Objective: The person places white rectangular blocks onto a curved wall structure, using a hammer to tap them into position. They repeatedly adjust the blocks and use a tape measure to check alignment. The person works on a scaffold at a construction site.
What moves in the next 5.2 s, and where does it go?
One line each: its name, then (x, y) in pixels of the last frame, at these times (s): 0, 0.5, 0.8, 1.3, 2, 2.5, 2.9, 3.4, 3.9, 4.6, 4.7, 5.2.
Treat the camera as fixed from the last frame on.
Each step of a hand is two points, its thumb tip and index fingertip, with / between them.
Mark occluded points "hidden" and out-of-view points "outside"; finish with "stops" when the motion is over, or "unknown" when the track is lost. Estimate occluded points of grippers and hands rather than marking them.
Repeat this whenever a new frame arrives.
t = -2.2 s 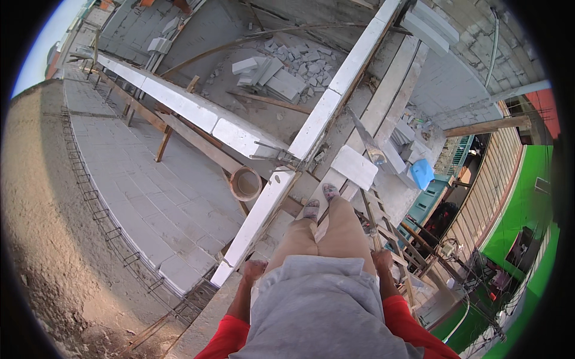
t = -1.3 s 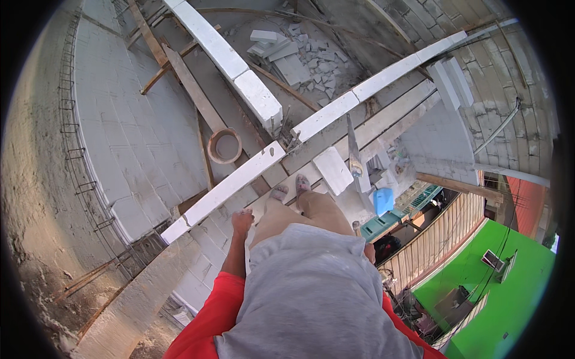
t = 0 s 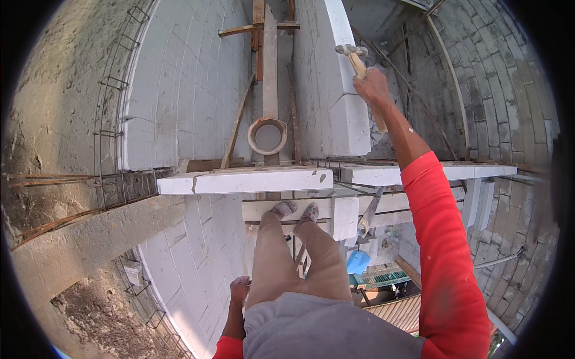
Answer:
left hand: (248, 279)/(250, 278) (254, 286)/(257, 288) (245, 276)/(246, 279) (247, 262)/(248, 270) (253, 295)/(255, 292) (248, 283)/(251, 289) (245, 263)/(249, 260) (232, 270)/(234, 265) (214, 244)/(215, 242) (331, 121)/(313, 108) (346, 118)/(318, 104) (353, 120)/(335, 96)
right hand: (358, 81)/(366, 81) (366, 75)/(374, 72) (456, 145)/(458, 143) (360, 257)/(361, 260) (361, 248)/(363, 251) (355, 263)/(358, 257) (344, 273)/(344, 277) (353, 260)/(350, 260) (329, 252)/(327, 251) (264, 290)/(259, 292) (270, 289)/(265, 291) (361, 207)/(360, 208)

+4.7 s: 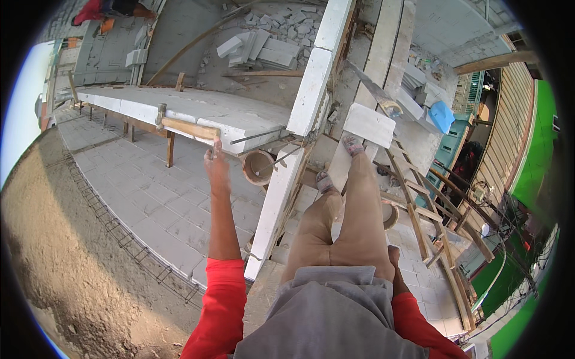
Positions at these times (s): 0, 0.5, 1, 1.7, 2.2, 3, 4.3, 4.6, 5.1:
orange and black tape measure: hidden hidden hidden (352, 77) (357, 167) (317, 231) (313, 296) (306, 323) (363, 300)
left hand: (215, 143)/(209, 153) (215, 141)/(197, 145) (202, 157)/(186, 165) (203, 152)/(191, 158) (222, 134)/(215, 145) (316, 221)/(315, 218) (322, 285)/(326, 284) (303, 319)/(309, 320) (354, 297)/(362, 294)
right hand: (385, 246)/(385, 250) (360, 108)/(361, 108) (338, 70)/(340, 55) (349, 82)/(355, 73) (361, 176)/(358, 160) (329, 243)/(314, 233) (269, 241)/(270, 240) (254, 257)/(260, 256) (253, 271)/(251, 271)

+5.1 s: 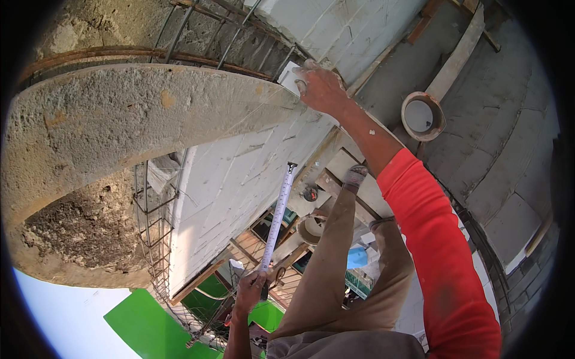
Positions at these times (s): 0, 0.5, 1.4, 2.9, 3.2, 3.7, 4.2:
orange and black tape measure: (263, 288) (279, 293) (259, 243) (211, 285) (267, 274) (421, 283) (434, 263)
left hand: (264, 274)/(268, 281) (281, 281)/(287, 286) (250, 219)/(266, 224) (206, 263)/(219, 268) (270, 251)/(276, 252) (433, 265)/(429, 242) (447, 254)/(447, 236)
right hand: (302, 85)/(298, 77) (298, 82)/(285, 69) (301, 156)/(306, 154) (325, 232)/(326, 230) (321, 248)/(320, 250) (301, 242)/(299, 239) (278, 240)/(276, 226)

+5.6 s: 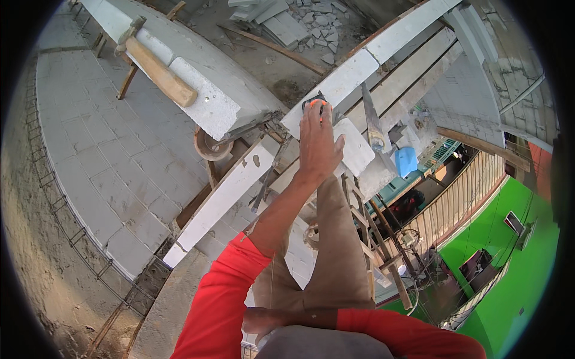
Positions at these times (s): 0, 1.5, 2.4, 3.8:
orange and black tape measure: (315, 107) (302, 129) stops
thin string line: hidden (204, 317) (250, 286) (223, 354)
left hand: (340, 135)/(328, 108) (198, 316)/(200, 314) (222, 328)/(221, 324) outside/(202, 358)
right hand: (246, 323)/(242, 321) (205, 315)/(210, 316) (240, 214)/(239, 209) (226, 347)/(212, 333)

